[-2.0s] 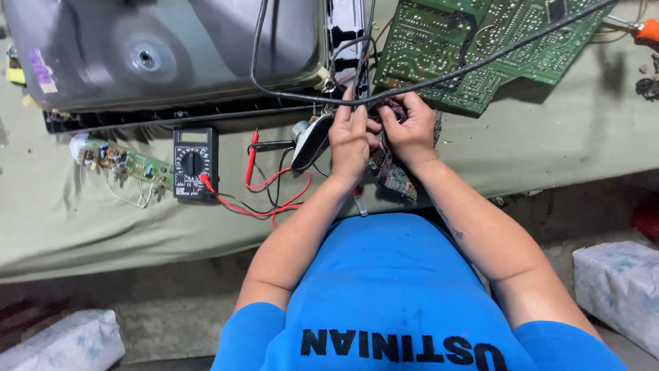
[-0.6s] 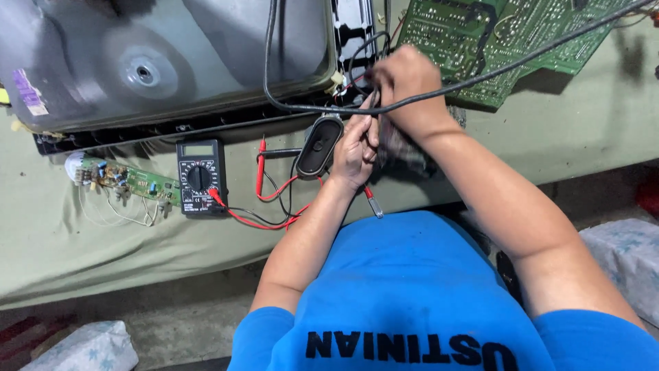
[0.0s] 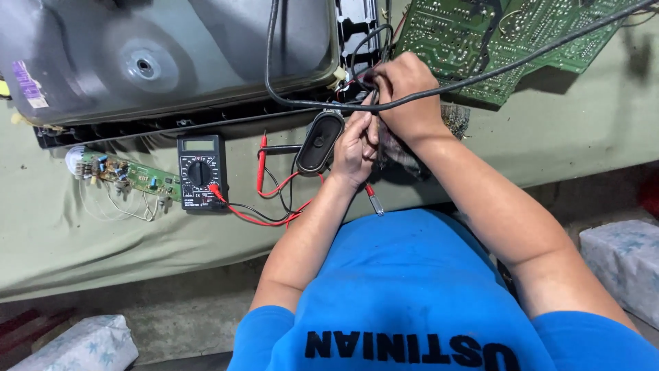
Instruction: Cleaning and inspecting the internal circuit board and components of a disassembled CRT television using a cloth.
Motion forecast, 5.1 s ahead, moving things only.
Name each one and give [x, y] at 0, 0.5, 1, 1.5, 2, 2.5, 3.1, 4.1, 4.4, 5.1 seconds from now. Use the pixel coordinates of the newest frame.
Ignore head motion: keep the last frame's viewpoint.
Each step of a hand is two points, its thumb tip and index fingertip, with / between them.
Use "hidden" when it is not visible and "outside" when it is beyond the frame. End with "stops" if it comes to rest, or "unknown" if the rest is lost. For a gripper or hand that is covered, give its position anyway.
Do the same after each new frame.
multicolored knitted cloth: [404, 150] [419, 147] [419, 148] [400, 104] [390, 102] [396, 127] [377, 94] [402, 139] [420, 137] [414, 131]
black power cord: [375, 93] [371, 106] [385, 109] [390, 110] [377, 108] [389, 91] [366, 110] [375, 107] [370, 117] [367, 121]
left hand: [366, 109]/[379, 118] [366, 115]/[387, 105] [391, 131]/[403, 127] [395, 144]/[389, 154] [403, 143]/[389, 162] [398, 146]/[391, 159] [391, 150]/[381, 162] [378, 139]/[372, 155] [374, 136]/[364, 159] [375, 152]/[387, 137]
right hand: [376, 76]/[377, 74] [441, 100]/[441, 91] [429, 126]/[436, 115] [399, 48]/[400, 67] [394, 50]/[385, 54] [394, 119]/[385, 117] [378, 49]/[378, 60] [398, 150]/[402, 157] [456, 105]/[427, 104] [451, 94]/[419, 91]

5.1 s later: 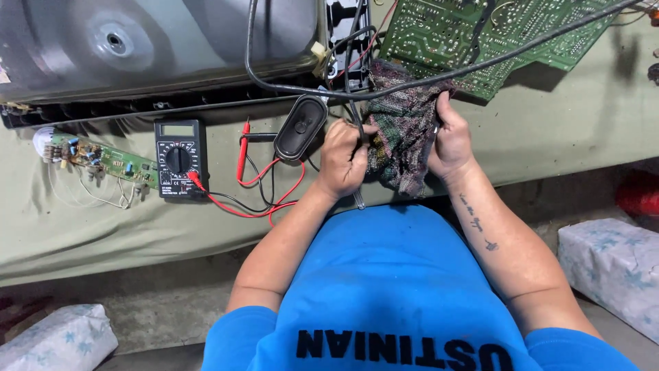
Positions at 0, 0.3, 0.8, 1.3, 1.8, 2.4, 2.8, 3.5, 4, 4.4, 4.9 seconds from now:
multicolored knitted cloth: [404, 126] [406, 127] [411, 127] [411, 124] [389, 135] [370, 125] [377, 132] [388, 150] stops
black power cord: [355, 113] [353, 115] [350, 119] [339, 116] [340, 113] [342, 116] [336, 113] [360, 102] [360, 91] [355, 91] [354, 91]
oval black speaker: [301, 128] [301, 128] [301, 128] [311, 137] [303, 133] stops
left hand: [363, 146]/[375, 131] [362, 141]/[374, 129] [372, 144]/[378, 132] [393, 148]/[387, 143] [382, 147]/[371, 152] [380, 154]/[369, 161] [376, 146]/[376, 152] [383, 148]/[374, 152] [372, 147]/[368, 145] [379, 143]/[364, 154] [375, 148]/[363, 152]
right hand: [442, 89]/[409, 85] [443, 91]/[414, 84] [448, 93]/[414, 85] [450, 90]/[417, 82] [384, 142]/[395, 128] [361, 94]/[358, 95] [372, 91]/[369, 103] [391, 115]/[386, 114] [385, 138]/[383, 120] [383, 110]/[386, 134] [391, 119]/[379, 114]

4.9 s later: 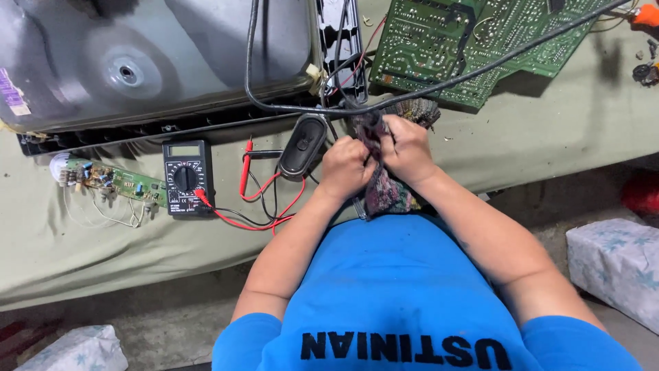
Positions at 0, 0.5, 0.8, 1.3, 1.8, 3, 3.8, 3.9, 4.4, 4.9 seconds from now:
multicolored knitted cloth: [383, 160] [415, 138] [407, 141] [378, 158] [390, 159] [406, 150] [420, 152] [457, 139] [380, 141] [372, 140]
black power cord: [350, 105] [372, 139] [370, 140] [353, 124] [340, 128] [360, 136] [350, 135] [357, 137] [360, 127] [357, 129]
left hand: [373, 158]/[361, 163] [374, 147]/[365, 158] [373, 150]/[366, 159] [358, 155]/[354, 162] [381, 159]/[376, 157] [355, 164]/[351, 147] [346, 153]/[355, 140] [351, 160]/[358, 148] [366, 174]/[361, 172] [359, 174]/[356, 181]
right hand: [386, 130]/[375, 126] [418, 115]/[404, 112] [428, 115]/[414, 108] [372, 127]/[370, 123] [389, 110]/[394, 127] [426, 118]/[422, 112] [445, 121]/[446, 117] [496, 114]/[495, 97] [360, 150]/[356, 152] [357, 91]/[353, 99]

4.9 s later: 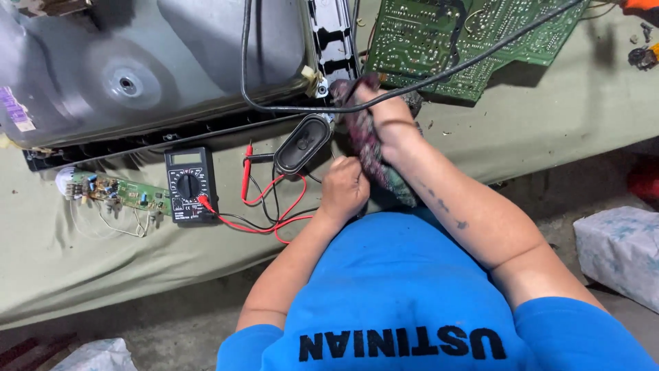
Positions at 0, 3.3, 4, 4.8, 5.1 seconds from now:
multicolored knitted cloth: [371, 139] [379, 152] [367, 140] [394, 137] [380, 130]
black power cord: [355, 129] [338, 151] [344, 147] [347, 129] [349, 133]
left hand: [359, 173]/[356, 180] [352, 166]/[351, 167] [340, 158]/[345, 151] [348, 149]/[362, 144] [367, 160]/[364, 162]

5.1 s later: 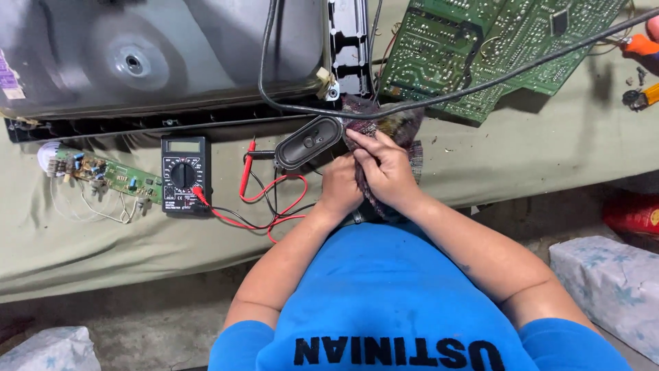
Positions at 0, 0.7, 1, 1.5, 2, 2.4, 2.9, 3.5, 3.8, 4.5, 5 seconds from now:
multicolored knitted cloth: [386, 139] [377, 153] [377, 154] [379, 153] [375, 152] [405, 150] [491, 136] [400, 151] [407, 154] [405, 152] [405, 147]
black power cord: [355, 139] [360, 142] [362, 149] [362, 146] [362, 152] [367, 134] [350, 133] [354, 134] [363, 144] [362, 130] [362, 130]
left hand: [369, 167]/[365, 169] [365, 167]/[362, 167] [362, 165]/[361, 170] [361, 164]/[358, 172] [360, 168]/[360, 174] [364, 154]/[366, 160] [358, 153]/[351, 136] [354, 154]/[351, 132] [350, 155]/[360, 147] [288, 181]/[299, 172] [303, 195]/[312, 188]
right hand: [360, 152]/[349, 133] [366, 137]/[366, 125] [369, 114]/[356, 121] [368, 125]/[358, 128] [372, 142]/[372, 128] [445, 115]/[440, 127] [568, 108]/[551, 88] [392, 153]/[394, 132] [413, 139]/[409, 140] [411, 140]/[410, 148] [413, 140]/[413, 133]

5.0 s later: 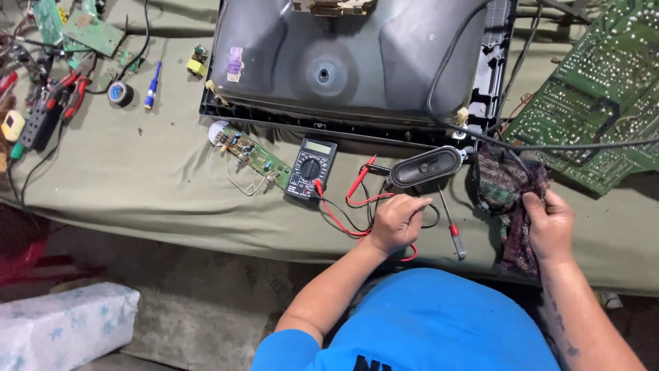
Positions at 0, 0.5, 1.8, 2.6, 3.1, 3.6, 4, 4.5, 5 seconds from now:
multicolored knitted cloth: [510, 201] [506, 199] [514, 200] [536, 203] [534, 203] [529, 203] [526, 199] [520, 200] [520, 198]
left hand: [418, 206]/[429, 201] [433, 205]/[436, 202] [445, 205]/[445, 205] [442, 207]/[443, 207] [444, 209]/[444, 208] [447, 213]/[447, 211] [448, 211]/[448, 209] [450, 209]/[448, 206] [496, 196]/[472, 158]
right hand: [527, 192]/[524, 188] [522, 188]/[522, 184] [538, 202]/[531, 205] [562, 198]/[554, 204] [558, 199]/[550, 204] [554, 199]/[546, 203] [545, 199]/[542, 202] [494, 190]/[496, 190] [505, 199]/[509, 195]

